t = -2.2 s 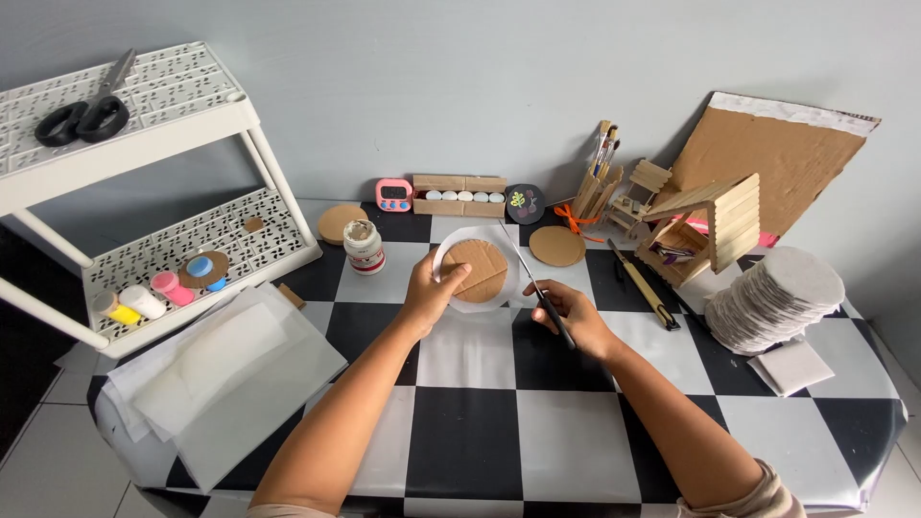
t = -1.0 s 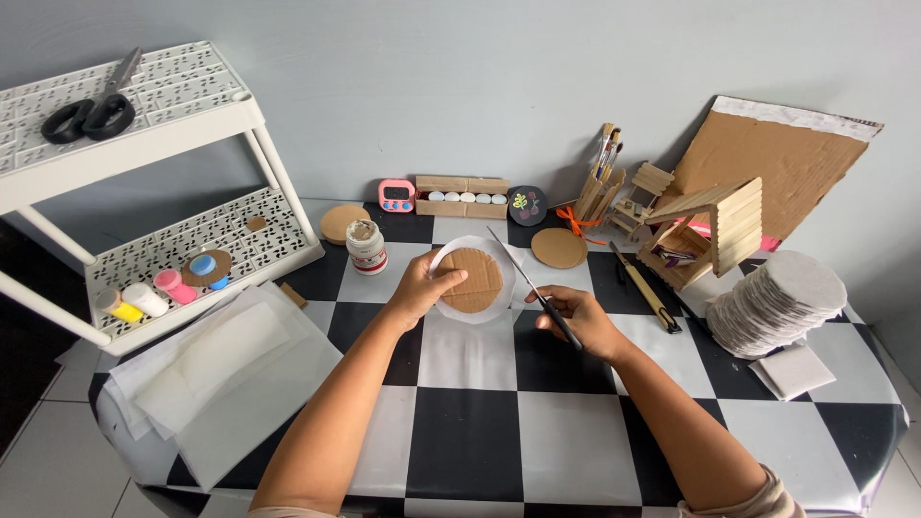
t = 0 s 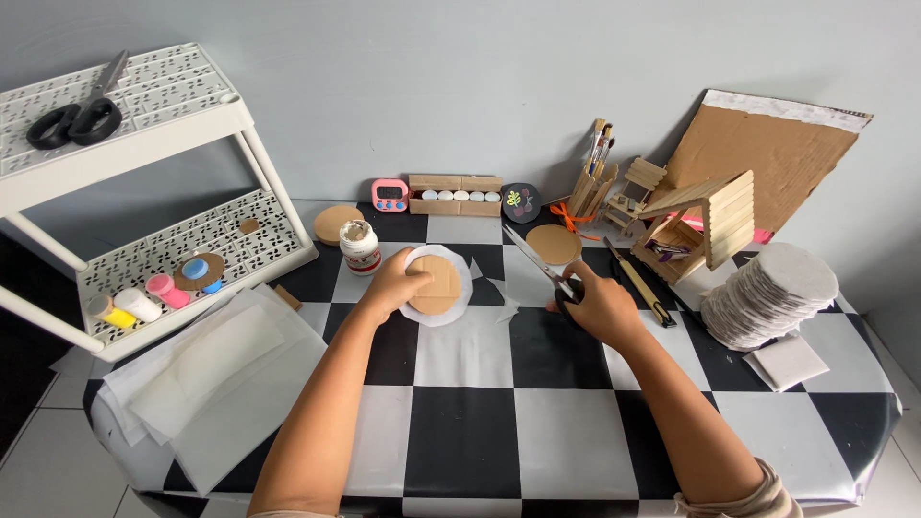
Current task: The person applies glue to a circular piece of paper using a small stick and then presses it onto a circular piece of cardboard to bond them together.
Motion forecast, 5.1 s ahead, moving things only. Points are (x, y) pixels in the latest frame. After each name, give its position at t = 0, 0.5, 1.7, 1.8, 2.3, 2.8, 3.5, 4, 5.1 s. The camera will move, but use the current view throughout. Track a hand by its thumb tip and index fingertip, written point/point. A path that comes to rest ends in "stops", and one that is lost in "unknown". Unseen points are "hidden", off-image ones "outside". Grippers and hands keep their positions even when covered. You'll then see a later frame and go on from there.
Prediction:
cardboard disc with white paper backing: (435, 285) (423, 291) (499, 277) (499, 277) (499, 277) (499, 277) (499, 277) (530, 300) (519, 262)
black-handled scissors: (553, 276) (567, 299) (657, 280) (657, 280) (657, 280) (657, 280) (657, 280) (657, 280) (621, 278)
white paper scraps: (498, 295) (498, 295) (543, 317) (570, 327) (746, 383) outside hidden hidden hidden
left hand: (436, 279)/(428, 261) (423, 282)/(426, 251) (556, 365)/(538, 310) (579, 377)/(564, 318) (768, 445)/(735, 370) outside (604, 325)/(599, 327) (504, 292)/(483, 273) (480, 259)/(478, 254)
right hand: (551, 308)/(563, 281) (578, 318)/(577, 294) (537, 353)/(531, 303) (559, 364)/(557, 313) (728, 435)/(733, 372) outside/(892, 449) (602, 360)/(602, 315) (536, 326)/(528, 304) (617, 293)/(620, 287)

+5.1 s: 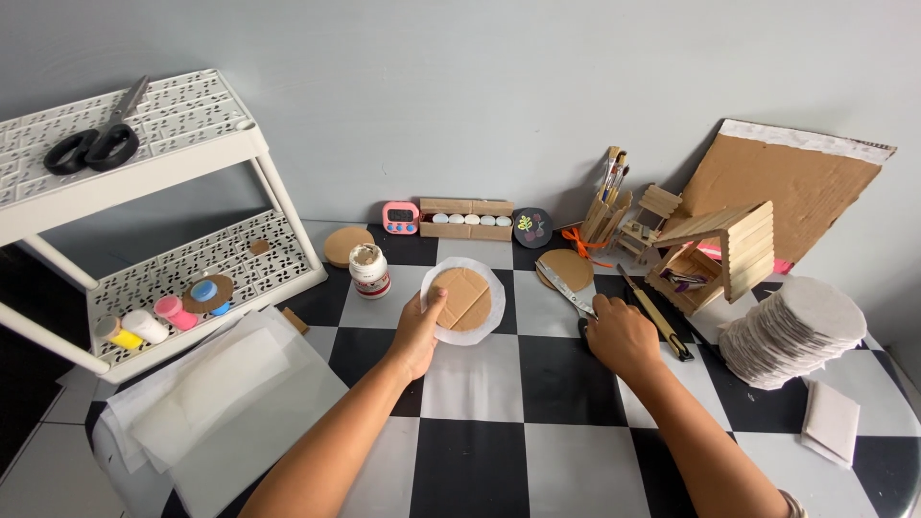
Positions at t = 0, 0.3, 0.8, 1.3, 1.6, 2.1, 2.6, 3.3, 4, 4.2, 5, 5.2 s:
cardboard disc with white paper backing: (462, 299) (457, 296) (452, 288) (489, 314) (505, 330) (498, 315) (440, 275) (449, 277) (455, 281) (453, 280) (449, 280) (442, 275)
black-handled scissors: (586, 312) (584, 312) (580, 312) (546, 311) (553, 313) (557, 311) (534, 327) (512, 353) stops
left hand: (449, 287)/(450, 281) (465, 306)/(448, 282) (458, 297)/(438, 280) (498, 326)/(480, 307) (516, 339)/(504, 314) (489, 321)/(482, 318) (440, 283)/(431, 282) (447, 285)/(437, 281) (457, 286)/(446, 280) (455, 286)/(444, 278) (468, 293)/(446, 281) (460, 291)/(437, 280)
right hand: (594, 323)/(598, 316) (602, 337)/(593, 310) (607, 340)/(590, 294) (529, 339)/(541, 305) (533, 343)/(545, 307) (540, 330)/(552, 303) (530, 339)/(522, 322) (512, 372)/(500, 349) stops

